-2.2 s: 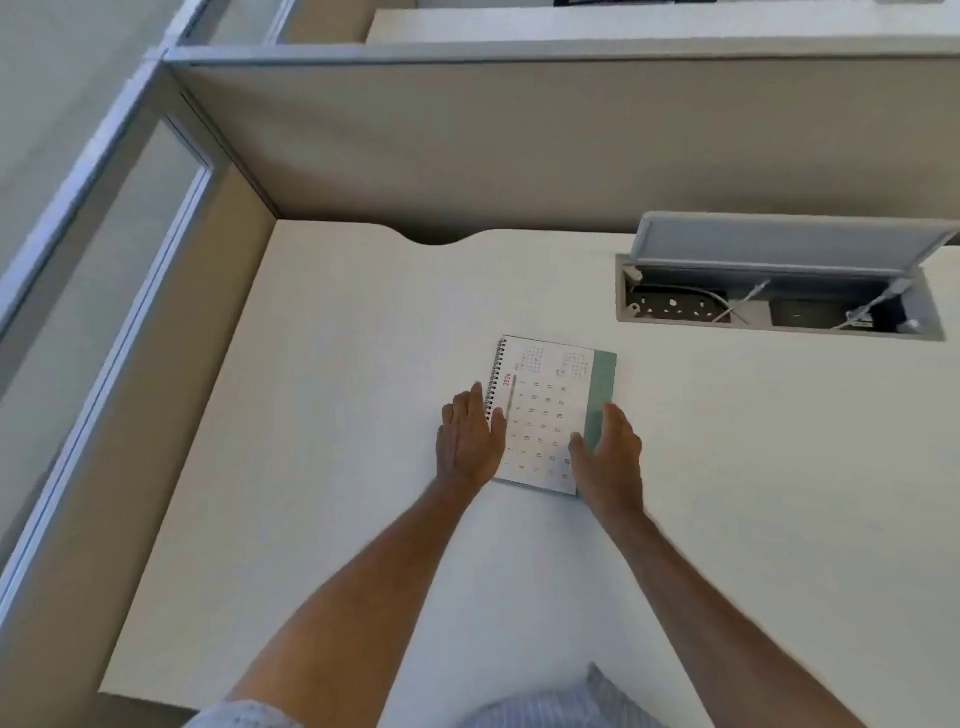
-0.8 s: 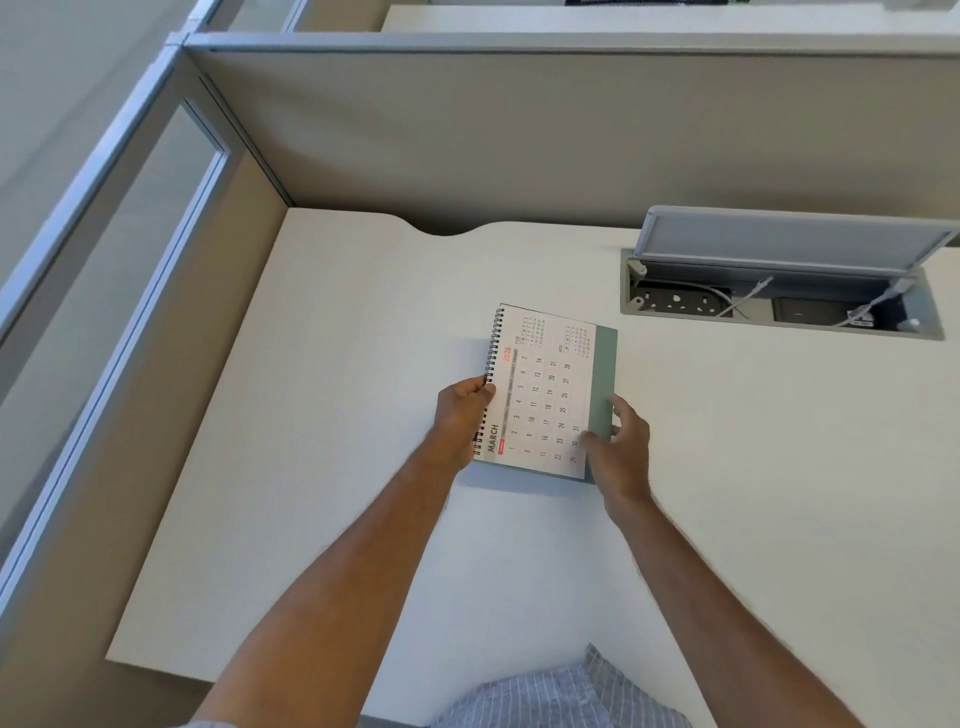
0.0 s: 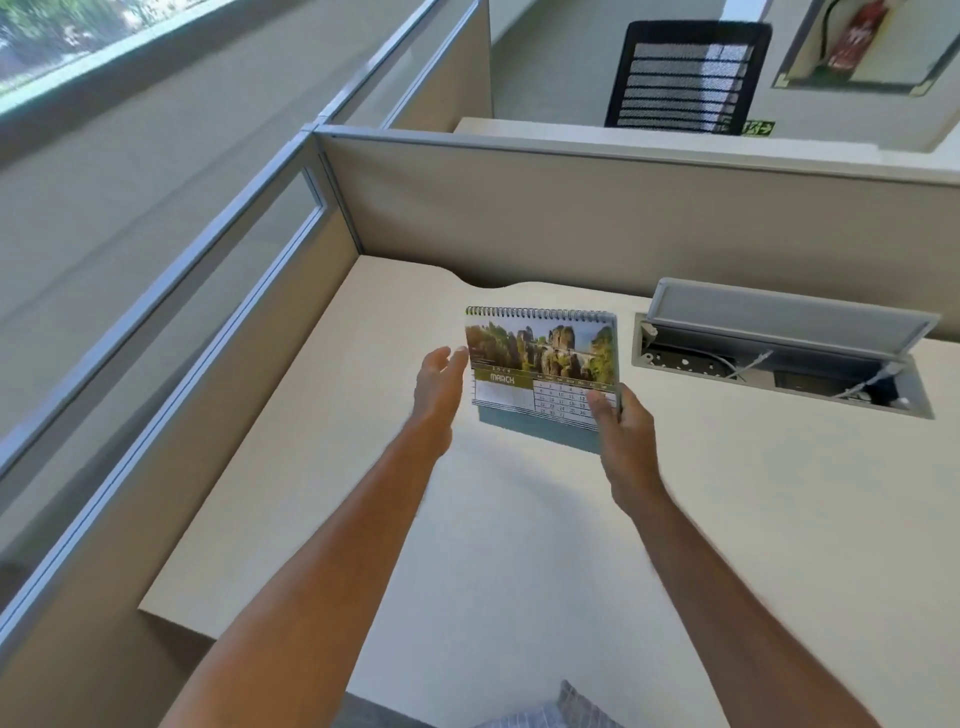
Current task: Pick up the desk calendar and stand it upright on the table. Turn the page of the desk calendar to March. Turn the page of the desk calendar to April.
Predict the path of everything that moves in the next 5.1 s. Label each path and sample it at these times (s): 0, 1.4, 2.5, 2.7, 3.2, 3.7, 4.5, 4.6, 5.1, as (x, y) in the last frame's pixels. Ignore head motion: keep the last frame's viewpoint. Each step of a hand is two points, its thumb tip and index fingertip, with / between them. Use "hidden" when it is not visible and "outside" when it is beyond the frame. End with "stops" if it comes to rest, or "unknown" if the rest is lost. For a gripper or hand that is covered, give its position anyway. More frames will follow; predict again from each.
spiral-bound desk calendar: (542, 375) (404, 280) (396, 277) (393, 276) (396, 280) (395, 282) (385, 271) (383, 272) (392, 277)
left hand: (460, 349)/(461, 354) (344, 288)/(334, 273) (340, 277)/(326, 251) (340, 279)/(326, 253) (338, 281)/(327, 255) (330, 278)/(327, 259) (314, 269)/(329, 260) (312, 268)/(331, 260) (326, 262)/(328, 257)
right hand: (595, 392)/(589, 388) (449, 279)/(454, 267) (448, 289)/(456, 269) (455, 298)/(463, 280) (451, 299)/(453, 285) (449, 293)/(458, 297) (441, 229)/(436, 237) (438, 210)/(433, 217) (443, 238)/(440, 235)

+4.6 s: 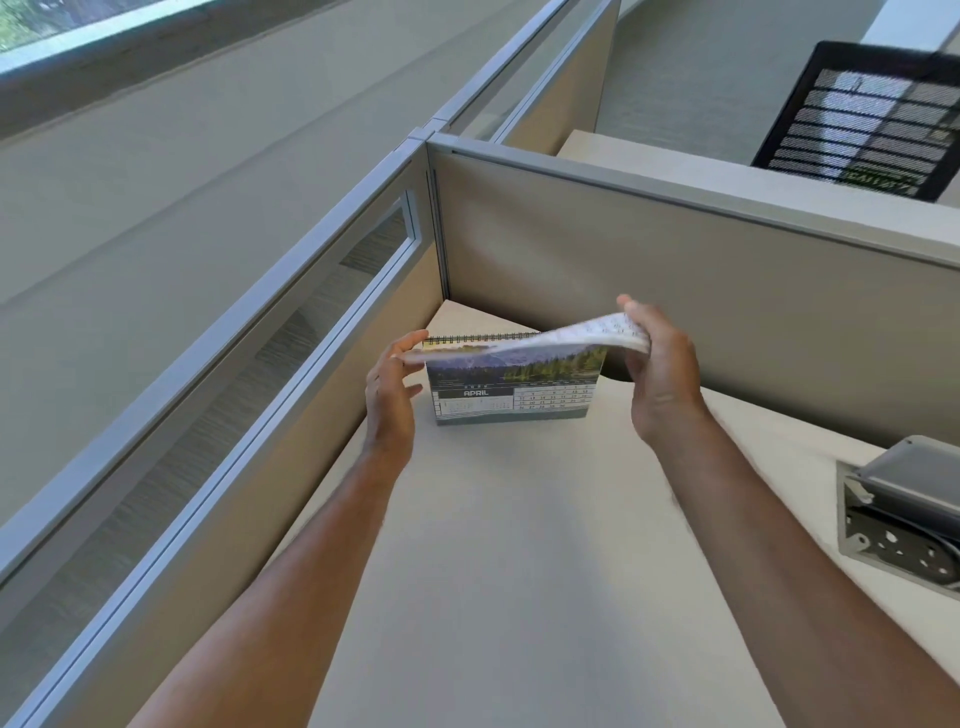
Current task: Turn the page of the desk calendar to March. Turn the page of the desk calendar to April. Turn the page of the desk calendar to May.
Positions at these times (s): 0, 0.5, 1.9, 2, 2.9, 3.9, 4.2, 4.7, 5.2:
left hand: (406, 354)/(433, 342) (424, 341)/(429, 335) (426, 340)/(437, 340) (427, 341)/(438, 340) (418, 348)/(443, 342) (427, 334)/(441, 342) (426, 336)/(440, 342) (427, 335)/(440, 343) (420, 351)/(445, 352)
right hand: (623, 305)/(609, 310) (600, 331)/(590, 321) (585, 409)/(596, 410) (586, 410)/(596, 414) (638, 318)/(592, 321) (595, 407)/(598, 381) (592, 406)/(598, 397) (596, 408)/(604, 400) (634, 356)/(630, 329)

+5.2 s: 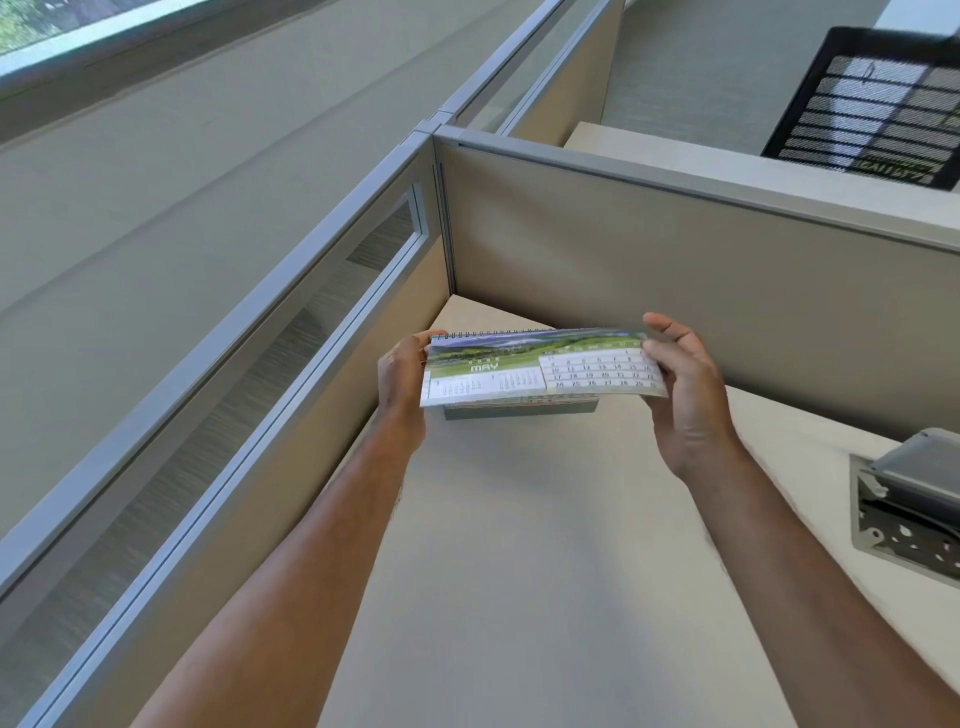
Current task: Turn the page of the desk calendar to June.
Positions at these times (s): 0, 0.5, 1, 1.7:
right hand: (645, 349)/(640, 321) (628, 310)/(626, 290) (620, 364)/(615, 331) (615, 374)/(604, 338)

